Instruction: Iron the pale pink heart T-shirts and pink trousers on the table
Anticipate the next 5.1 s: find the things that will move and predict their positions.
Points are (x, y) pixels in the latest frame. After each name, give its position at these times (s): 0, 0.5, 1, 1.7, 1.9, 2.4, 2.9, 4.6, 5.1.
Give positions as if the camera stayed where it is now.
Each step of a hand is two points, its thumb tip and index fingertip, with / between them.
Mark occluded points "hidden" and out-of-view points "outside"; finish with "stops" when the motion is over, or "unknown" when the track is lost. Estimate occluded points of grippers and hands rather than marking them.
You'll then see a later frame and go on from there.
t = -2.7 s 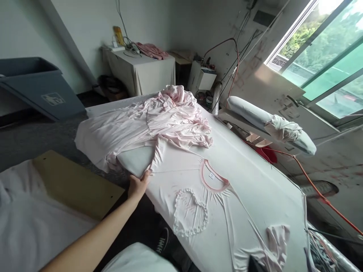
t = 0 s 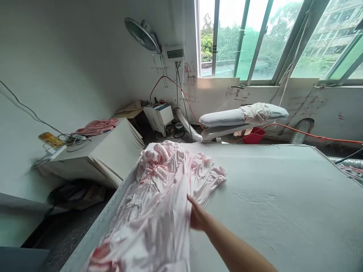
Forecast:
pale pink heart T-shirt: (162, 223) (197, 222) (242, 224) (235, 229) (228, 227) (238, 241) (249, 256) outside (270, 183)
right hand: (187, 196)/(182, 208) (294, 193)/(290, 195) (331, 257)/(336, 262) (316, 216)/(319, 216) (310, 213)/(312, 213) outside outside unknown

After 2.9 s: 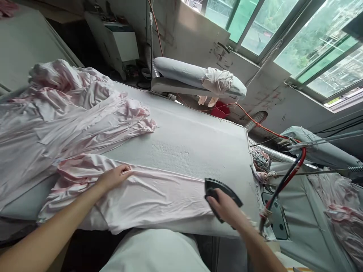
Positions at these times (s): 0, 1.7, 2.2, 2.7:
black steam iron: (221, 199) (251, 195) stops
pale pink heart T-shirt: (125, 196) (172, 211) (177, 146) (178, 143)
left hand: (133, 170)/(127, 174) (65, 145)/(81, 144) (140, 111)/(141, 118) (129, 152)/(124, 160)

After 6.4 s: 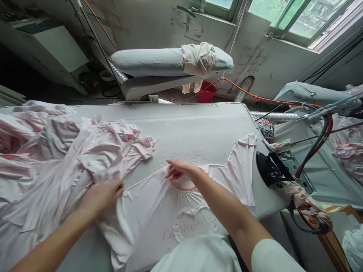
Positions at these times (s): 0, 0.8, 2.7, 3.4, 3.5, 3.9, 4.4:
black steam iron: (272, 168) (272, 168) (272, 168) (272, 168) (272, 168) (268, 166) (239, 188)
pale pink heart T-shirt: (179, 208) (203, 203) (207, 189) (205, 201) (206, 203) (206, 201) (200, 204)
left hand: (124, 186)/(121, 191) (211, 165)/(205, 167) (201, 158)/(198, 167) (205, 165)/(199, 158) (205, 163)/(200, 158) (202, 154)/(200, 158) (202, 154)/(200, 157)
right hand: (170, 158)/(170, 167) (245, 173)/(241, 166) (213, 189)/(220, 177) (238, 161)/(239, 159) (238, 158)/(240, 160) (273, 151)/(273, 149) (233, 187)/(235, 186)

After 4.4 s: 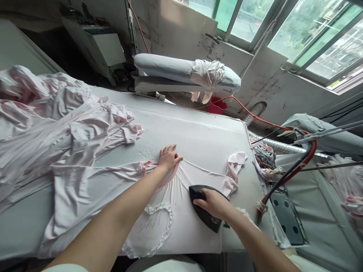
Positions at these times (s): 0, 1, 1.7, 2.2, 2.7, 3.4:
black steam iron: (206, 206) (153, 180) (196, 176) (201, 171) stops
pale pink heart T-shirt: (159, 208) (131, 215) (142, 209) (135, 208) (140, 208) (145, 212)
left hand: (182, 157)/(178, 159) (141, 158)/(133, 162) (141, 183)/(146, 181) (145, 187)/(145, 190) (96, 196)/(83, 185) (114, 190)/(123, 180)
right hand: (196, 199)/(201, 200) (143, 181)/(152, 179) (189, 161)/(197, 170) unknown

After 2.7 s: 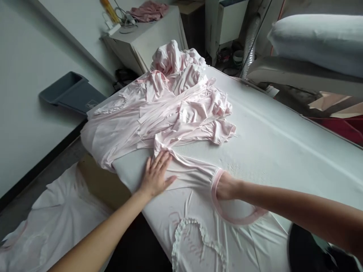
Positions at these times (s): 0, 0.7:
black steam iron: (312, 251) (316, 267)
pale pink heart T-shirt: (201, 223) (205, 236)
left hand: (175, 175)/(171, 157) (189, 185)/(198, 177)
right hand: (209, 187)/(207, 185) (347, 271)/(353, 256)

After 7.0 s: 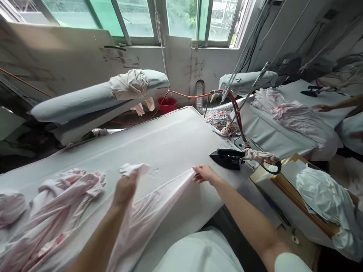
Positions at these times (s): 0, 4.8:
pale pink heart T-shirt: (133, 223) (156, 191)
right hand: (190, 168)/(194, 172) (217, 155)/(220, 157)

